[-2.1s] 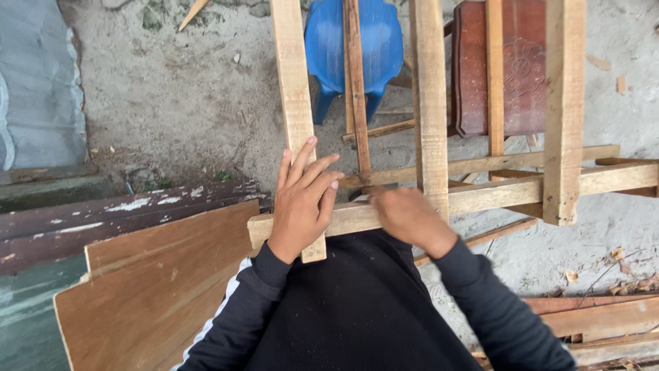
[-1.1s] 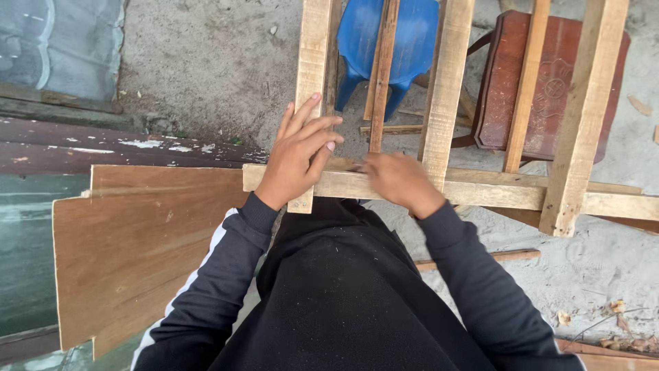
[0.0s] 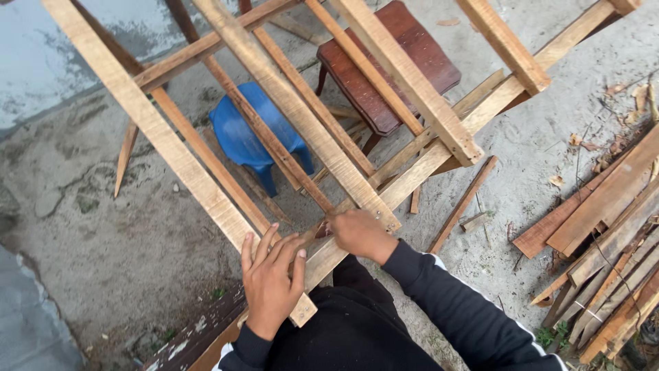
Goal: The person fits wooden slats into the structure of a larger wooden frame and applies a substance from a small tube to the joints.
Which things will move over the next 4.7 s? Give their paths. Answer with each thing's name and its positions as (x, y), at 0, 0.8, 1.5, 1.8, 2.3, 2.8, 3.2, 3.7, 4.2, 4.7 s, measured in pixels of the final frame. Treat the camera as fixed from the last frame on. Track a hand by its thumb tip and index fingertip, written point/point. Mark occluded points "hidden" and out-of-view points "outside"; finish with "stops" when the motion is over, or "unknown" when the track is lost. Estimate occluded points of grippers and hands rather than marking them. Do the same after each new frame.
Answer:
small folded piece of reddish sandpaper: (322, 230) (312, 246) (305, 256) (308, 254) (310, 247) (318, 240) (320, 238) (330, 231) (341, 233) (342, 262)
right hand: (325, 238)/(324, 237) (317, 241)/(318, 240) (314, 248)/(316, 246) (313, 246)/(316, 244) (320, 241)/(324, 243) (317, 246)/(325, 250) (316, 244)/(322, 246) (334, 247)/(331, 237) (341, 245)/(348, 247) (356, 253)/(358, 261)

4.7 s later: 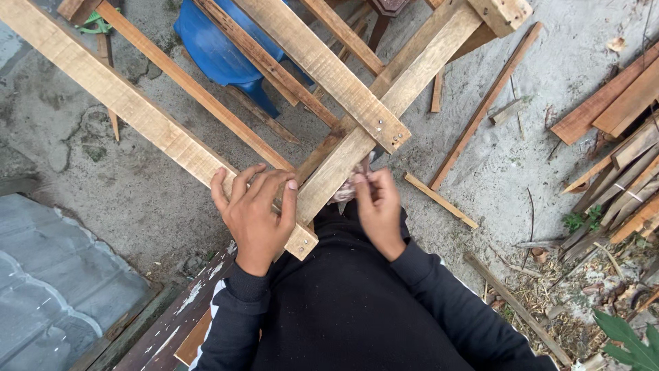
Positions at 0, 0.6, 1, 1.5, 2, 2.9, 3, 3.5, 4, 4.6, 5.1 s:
small folded piece of reddish sandpaper: (348, 189) (345, 188) (335, 203) (349, 189) (334, 209) hidden hidden hidden hidden (410, 86) hidden
left hand: (292, 179)/(292, 177) (290, 183)/(291, 181) (293, 183)/(292, 186) (291, 183)/(289, 183) (293, 180)/(290, 178) (291, 185)/(287, 182) (291, 186)/(287, 183) (286, 188)/(283, 178) (299, 194)/(292, 183) (381, 137)/(366, 109) (368, 139)/(355, 112)
right hand: (362, 176)/(365, 184) (363, 167)/(353, 166) (360, 169)/(350, 160) (365, 174)/(348, 177) (354, 180)/(339, 176) (316, 179)/(314, 165) (307, 185)/(304, 170) (316, 177)/(313, 174) (329, 187)/(305, 179) (393, 113)/(387, 108) (381, 119)/(381, 120)

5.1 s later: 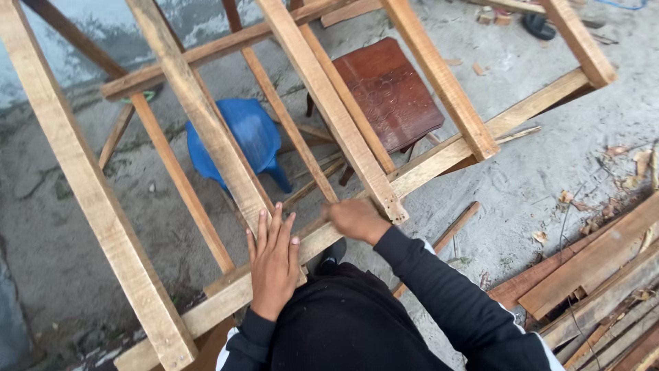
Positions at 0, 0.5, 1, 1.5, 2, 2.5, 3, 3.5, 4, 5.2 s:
small folded piece of reddish sandpaper: hidden hidden hidden (328, 212) (338, 205) (327, 222) (326, 215) (325, 208) (338, 204) (302, 225)
left hand: (295, 239)/(292, 215) (295, 241)/(290, 217) (288, 241)/(287, 220) (281, 234)/(281, 222) (283, 236)/(285, 225) (282, 240)/(284, 223) (281, 236)/(283, 219) (277, 230)/(278, 215) (277, 231)/(278, 216) (267, 232)/(269, 218)
right hand: (320, 224)/(322, 224) (320, 218)/(322, 213) (304, 224)/(308, 227) (315, 225)/(314, 229) (300, 227)/(304, 233) (306, 234)/(309, 237) (311, 219)/(313, 220) (305, 225)/(306, 221) (304, 227)/(312, 231) (288, 244)/(289, 243)

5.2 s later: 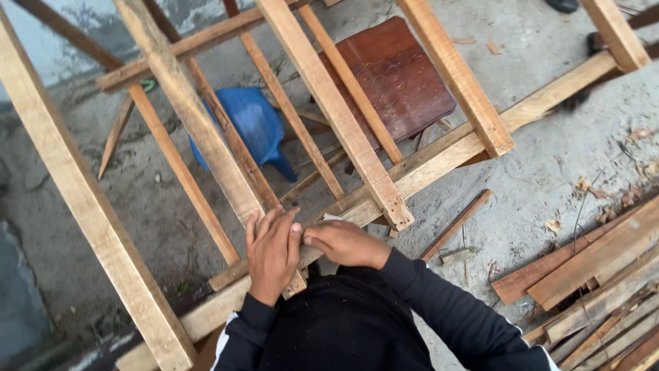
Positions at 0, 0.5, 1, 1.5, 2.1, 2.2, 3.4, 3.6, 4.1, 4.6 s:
small folded piece of reddish sandpaper: (329, 218) (345, 216) (345, 209) (323, 221) (327, 221) (327, 220) hidden hidden hidden hidden
left hand: (296, 225)/(297, 210) (291, 225)/(291, 213) (300, 239)/(297, 219) (290, 240)/(290, 224) (292, 239)/(291, 220) (291, 238)/(292, 220) (287, 241)/(291, 223) (289, 239)/(292, 225) stops
right hand: (314, 237)/(315, 236) (318, 239)/(316, 232) (314, 231)/(316, 229) (307, 239)/(307, 236) (311, 234)/(313, 233) (309, 238)/(309, 234) (308, 234)/(308, 233) (308, 232)/(308, 231) (317, 231)/(325, 236) (322, 222)/(329, 226)

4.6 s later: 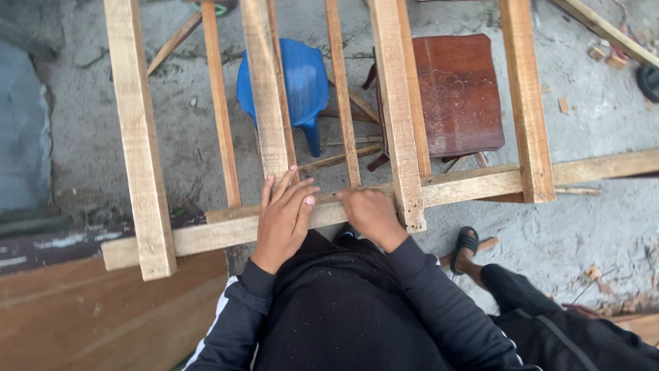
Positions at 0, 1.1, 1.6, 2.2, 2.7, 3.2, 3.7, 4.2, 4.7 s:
small folded piece of reddish sandpaper: hidden (332, 192) (324, 199) (333, 199) (327, 188) (324, 187) (345, 184) (368, 182) (350, 186)
left hand: (309, 198)/(317, 190) (300, 191)/(309, 189) (300, 189)/(309, 188) (301, 186)/(309, 186) (300, 186)/(307, 184) (295, 187)/(303, 183) (307, 185)/(315, 182) (313, 179)/(322, 178) (309, 176)/(318, 178)
right hand: (342, 196)/(346, 203) (330, 206)/(334, 195) (328, 211)/(330, 197) (331, 231)/(337, 199) (331, 206)/(330, 193) (318, 196)/(329, 182) (319, 190)/(330, 177) (344, 194)/(352, 179) (341, 191)/(347, 189)

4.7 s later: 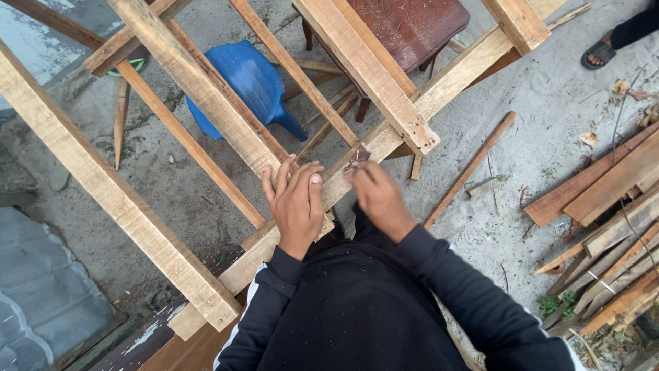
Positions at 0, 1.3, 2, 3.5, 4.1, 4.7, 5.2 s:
small folded piece of reddish sandpaper: (357, 159) hidden (381, 164) (421, 132) (452, 91) (472, 74) (479, 61)
left hand: (315, 173)/(324, 168) (320, 184)/(325, 179) (331, 190)/(328, 186) (389, 143)/(382, 138) (457, 102)/(450, 87) (443, 96)/(440, 91) (450, 92)/(439, 83)
right hand: (351, 168)/(356, 163) (361, 169)/(368, 172) (367, 172)/(367, 172) (422, 122)/(425, 118) (447, 119)/(448, 98) (458, 100)/(457, 91) (461, 88)/(460, 84)

